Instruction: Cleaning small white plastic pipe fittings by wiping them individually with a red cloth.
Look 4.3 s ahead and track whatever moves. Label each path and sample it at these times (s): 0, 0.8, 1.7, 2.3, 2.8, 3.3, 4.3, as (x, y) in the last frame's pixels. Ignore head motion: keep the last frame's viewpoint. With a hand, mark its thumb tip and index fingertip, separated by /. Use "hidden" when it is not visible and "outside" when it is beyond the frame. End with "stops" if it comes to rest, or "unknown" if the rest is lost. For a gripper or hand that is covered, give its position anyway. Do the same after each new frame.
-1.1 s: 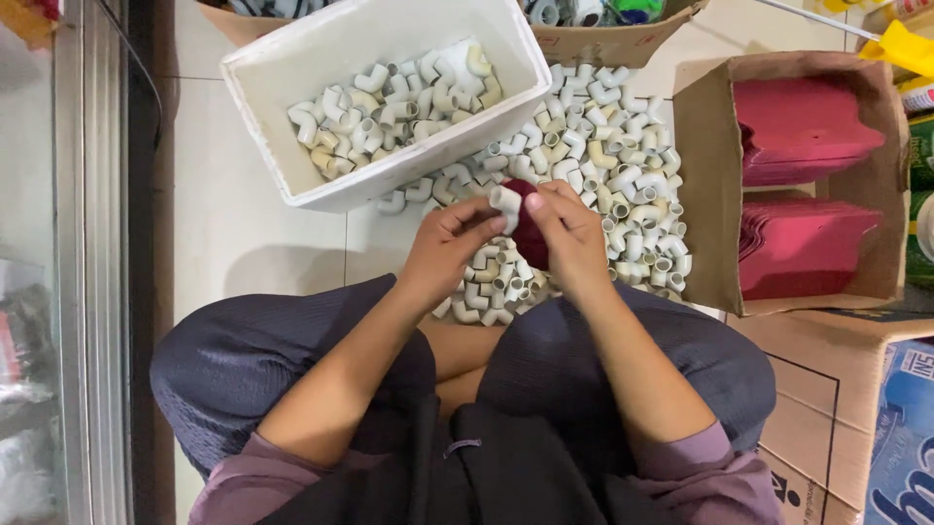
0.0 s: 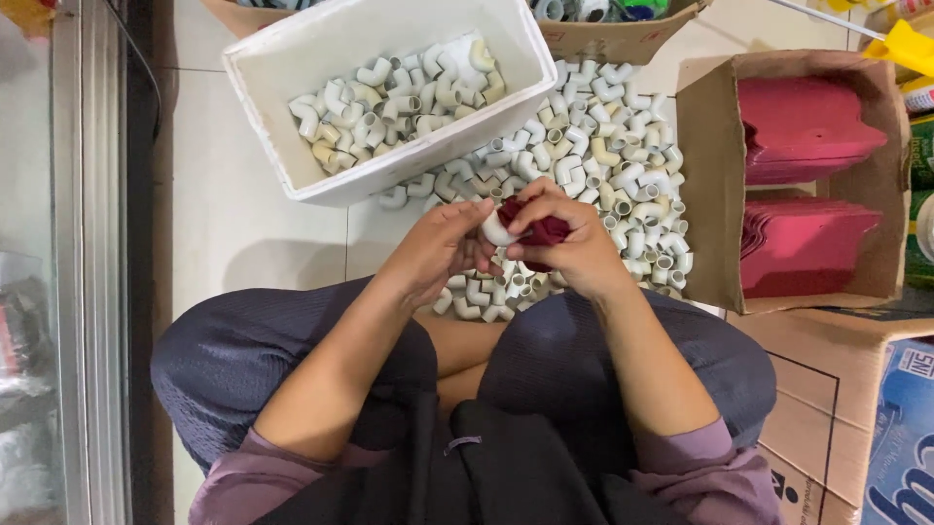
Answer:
dark red cloth: (540, 233) (595, 179) (548, 228) (539, 210) (541, 219) (540, 220) (584, 185)
off-white plastic elbow fitting: hidden hidden (523, 203) (495, 192) (508, 198) (509, 223) hidden
left hand: (494, 204)/(503, 227) (456, 210)/(448, 197) (520, 212)/(516, 197) (507, 200)/(497, 184) (517, 209)/(511, 176) (519, 234)/(516, 171) (473, 174)/(465, 178)
right hand: (501, 257)/(513, 230) (579, 177)/(596, 156) (535, 181)/(519, 200) (510, 211)/(520, 206) (519, 214)/(512, 208) (504, 238)/(509, 203) (585, 163)/(579, 150)

